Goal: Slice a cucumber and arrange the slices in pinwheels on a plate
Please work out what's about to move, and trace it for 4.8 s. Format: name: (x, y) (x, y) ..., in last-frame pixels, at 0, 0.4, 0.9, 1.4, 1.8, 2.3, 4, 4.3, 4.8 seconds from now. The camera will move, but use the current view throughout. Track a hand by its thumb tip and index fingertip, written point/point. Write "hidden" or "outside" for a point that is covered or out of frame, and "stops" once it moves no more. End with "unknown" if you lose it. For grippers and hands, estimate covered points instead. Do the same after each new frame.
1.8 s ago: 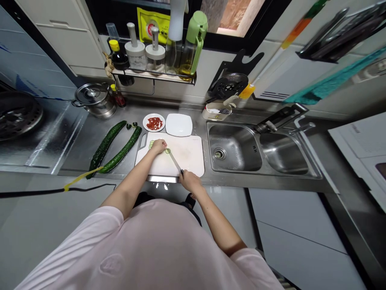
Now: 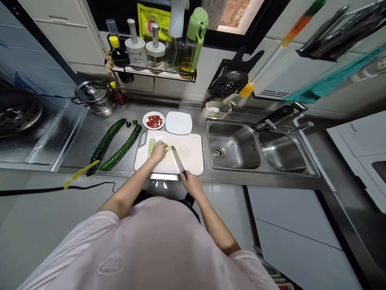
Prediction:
cleaver with black handle: (179, 162) (179, 161) (182, 159) (198, 159) (198, 156) (199, 156) hidden (199, 155) (199, 155)
white square plate: (179, 122) (179, 122) (179, 122) (179, 122) (179, 122) (179, 122) (180, 127) (178, 134) (173, 145)
thin cucumber slice: (168, 148) (168, 151) (151, 160) (151, 159) stops
left hand: (167, 150)/(168, 147) (168, 152)/(167, 151) (150, 160)/(149, 159) (149, 159)/(149, 158) (148, 158)/(148, 156) (161, 142)/(161, 139) (168, 128)/(167, 130) (166, 137)/(164, 140) (162, 153)/(158, 157)
right hand: (181, 174)/(185, 176) (181, 171)/(185, 174) (183, 170)/(187, 173) (198, 162)/(198, 166) (199, 161)/(204, 160) (198, 159)/(204, 158) (190, 129)/(192, 131) (190, 138)/(193, 140) (186, 156)/(191, 155)

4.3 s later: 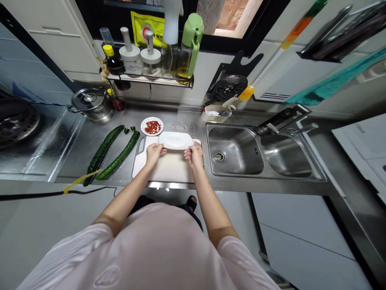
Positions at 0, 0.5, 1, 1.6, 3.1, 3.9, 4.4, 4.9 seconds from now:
white square plate: (176, 141) (171, 154) (171, 156) stops
thin cucumber slice: (149, 165) (149, 165) (149, 165) (149, 165) (149, 165) (149, 167) (163, 164) (163, 162)
left hand: (163, 144)/(161, 148) (160, 162)/(156, 165) (161, 165)/(157, 168) (161, 167)/(157, 170) (149, 168)/(146, 166) (150, 167)/(146, 167) (162, 163)/(159, 160) (164, 162)/(161, 154)
right hand: (188, 145)/(192, 147) (184, 163)/(189, 162) (183, 167)/(188, 165) (182, 169)/(187, 167) (187, 172)/(191, 167) (182, 171)/(183, 166) (168, 163)/(167, 158) (167, 159)/(166, 161)

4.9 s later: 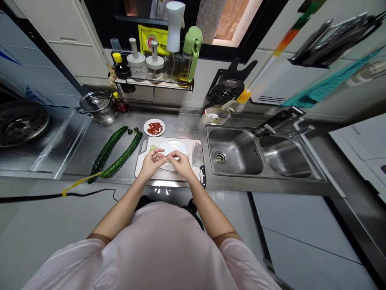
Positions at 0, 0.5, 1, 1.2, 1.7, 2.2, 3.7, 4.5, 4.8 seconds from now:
thin cucumber slice: (166, 158) (171, 150) (171, 151) (171, 150) (171, 150) (171, 149) stops
left hand: (167, 158)/(164, 152) (166, 150)/(172, 159) (169, 148)/(169, 152) (170, 148)/(168, 148) (171, 151)/(168, 145) (173, 150)/(168, 141) (171, 147)/(173, 144) stops
right hand: (169, 156)/(168, 157) (175, 148)/(173, 149) (174, 150)/(173, 151) (174, 150)/(173, 152) (175, 151)/(173, 154) (175, 151)/(173, 154) (176, 149)/(176, 150) (174, 151)/(174, 149) (174, 150)/(173, 148)

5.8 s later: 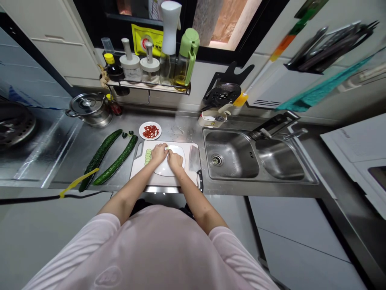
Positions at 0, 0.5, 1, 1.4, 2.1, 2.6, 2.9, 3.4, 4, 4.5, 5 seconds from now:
thin cucumber slice: (147, 163) (147, 163) (147, 163) (147, 167) (147, 167) (147, 167) (147, 167) (148, 167) (154, 160) (158, 162) (166, 156)
left hand: (167, 150)/(167, 147) (163, 153)/(164, 154) (150, 170)/(150, 169) (144, 170)/(142, 168) (146, 169)/(143, 168) (146, 169)/(143, 168) (146, 169)/(144, 169) (146, 169)/(144, 169) (152, 162)/(148, 161) (158, 164)/(155, 162) (161, 163)/(159, 161)
right hand: (170, 154)/(169, 152) (170, 155)/(169, 151) (171, 158)/(171, 154) (170, 157)/(170, 151) (169, 156)/(169, 152) (170, 156)/(171, 151) (171, 156)/(171, 152) (170, 158)/(171, 152) (172, 161)/(171, 156) (162, 162)/(160, 156) (171, 154)/(169, 157)

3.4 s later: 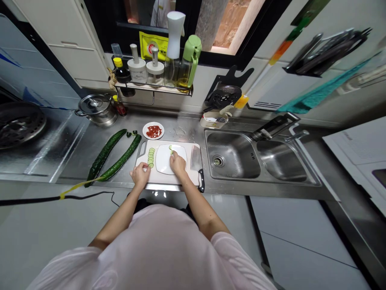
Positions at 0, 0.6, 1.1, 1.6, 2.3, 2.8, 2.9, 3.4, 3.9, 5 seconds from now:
thin cucumber slice: (151, 165) (157, 158) (162, 159) (169, 153) (170, 154) (168, 153) stops
left hand: (149, 167)/(148, 167) (156, 159)/(152, 159) (162, 160)/(159, 159) (165, 159)/(163, 158) (169, 151)/(171, 159) (170, 156)/(166, 153) (171, 156)/(165, 152) (170, 156)/(163, 150) (170, 154)/(162, 145) (169, 148)/(165, 145)
right hand: (173, 157)/(173, 151) (174, 159)/(174, 155) (166, 158)/(163, 153) (174, 151)/(172, 154) (175, 153)/(173, 156) (175, 154)/(173, 157) (175, 154)/(173, 157) (175, 155)/(173, 158) (175, 155)/(173, 158) (174, 146)/(174, 148)

